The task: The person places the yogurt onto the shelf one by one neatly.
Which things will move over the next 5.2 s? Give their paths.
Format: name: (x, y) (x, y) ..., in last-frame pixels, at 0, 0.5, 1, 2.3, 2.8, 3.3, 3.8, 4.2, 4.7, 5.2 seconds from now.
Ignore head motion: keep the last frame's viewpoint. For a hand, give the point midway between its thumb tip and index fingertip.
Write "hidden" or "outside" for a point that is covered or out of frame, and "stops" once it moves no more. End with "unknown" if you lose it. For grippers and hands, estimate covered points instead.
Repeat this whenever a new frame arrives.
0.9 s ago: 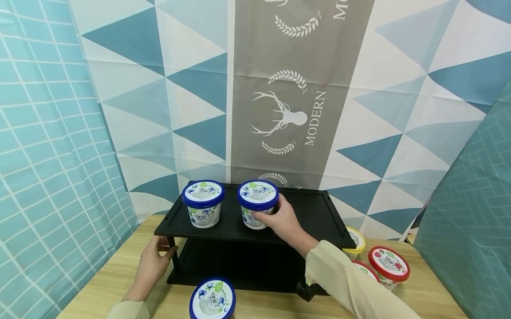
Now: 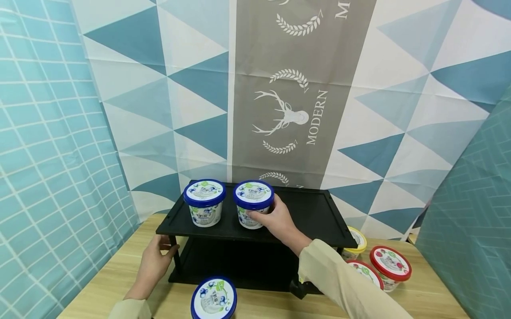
right hand: (251, 202) (248, 203) (245, 202) (243, 203) (254, 203) (269, 212) (269, 252) (250, 283) (232, 301) (219, 308)

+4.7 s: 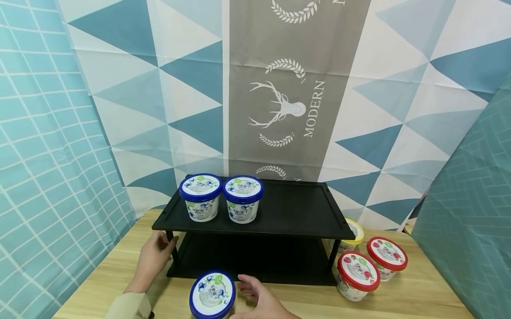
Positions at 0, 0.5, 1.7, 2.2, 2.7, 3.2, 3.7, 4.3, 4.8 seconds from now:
blue-lidded yogurt tub: (213, 298) (213, 299) (212, 296) (216, 296) (235, 288) (255, 279) (284, 255) (306, 234) (315, 220)
right hand: (230, 295) (218, 303) (211, 302) (215, 301) (232, 288) (253, 275) (283, 254) (305, 236) (316, 223)

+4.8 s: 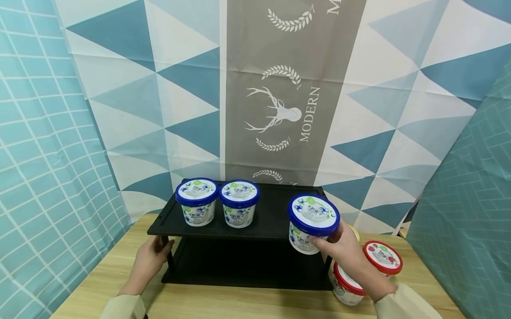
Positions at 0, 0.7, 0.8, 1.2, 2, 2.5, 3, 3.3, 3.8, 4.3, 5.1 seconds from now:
blue-lidded yogurt tub: (311, 223) (316, 210) (316, 209) (311, 206) (305, 204) (301, 203) (298, 204) (296, 204) (292, 204) (288, 204) (283, 204)
right hand: (312, 226) (316, 211) (316, 211) (312, 207) (304, 205) (300, 203) (298, 204) (296, 204) (292, 203) (288, 204) (282, 203)

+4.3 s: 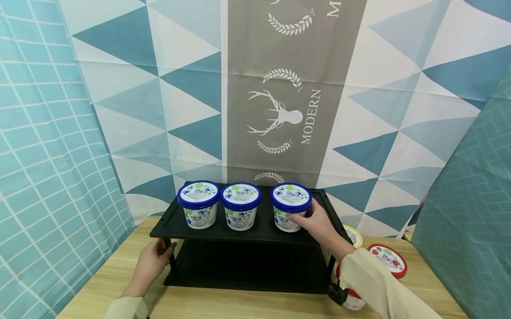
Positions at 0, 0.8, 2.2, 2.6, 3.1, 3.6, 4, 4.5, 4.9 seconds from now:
right hand: (290, 206) (283, 206) (291, 205) (313, 206) (347, 223) (365, 247) (373, 269) (368, 283) (365, 289)

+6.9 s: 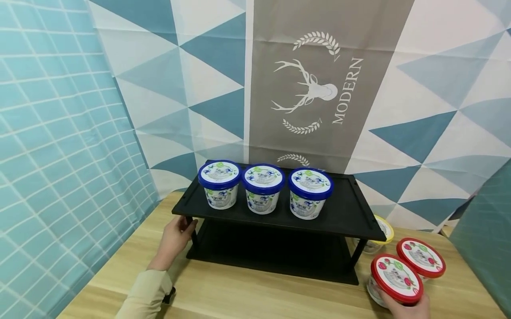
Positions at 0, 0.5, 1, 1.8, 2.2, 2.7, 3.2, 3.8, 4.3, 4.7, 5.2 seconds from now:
red-lidded yogurt tub: hidden hidden hidden (334, 266) (319, 259) (301, 254) (289, 250) (277, 246) (269, 245) (265, 243) (260, 242)

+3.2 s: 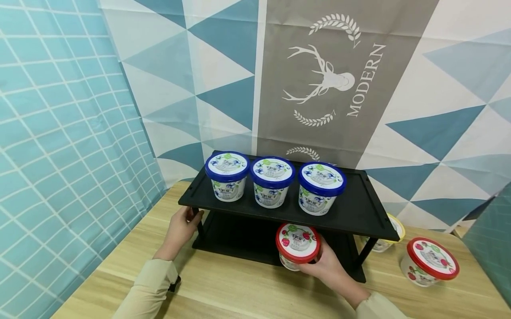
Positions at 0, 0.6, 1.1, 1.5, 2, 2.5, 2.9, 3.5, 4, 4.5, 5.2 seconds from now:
red-lidded yogurt tub: (297, 246) (284, 242) (276, 240) (272, 239) (267, 237) (262, 235) (260, 234) (258, 233) (256, 232) (249, 231) (245, 229)
right hand: (297, 246) (283, 242) (275, 239) (271, 238) (266, 236) (260, 233) (258, 234) (256, 232) (252, 229) (247, 229) (242, 228)

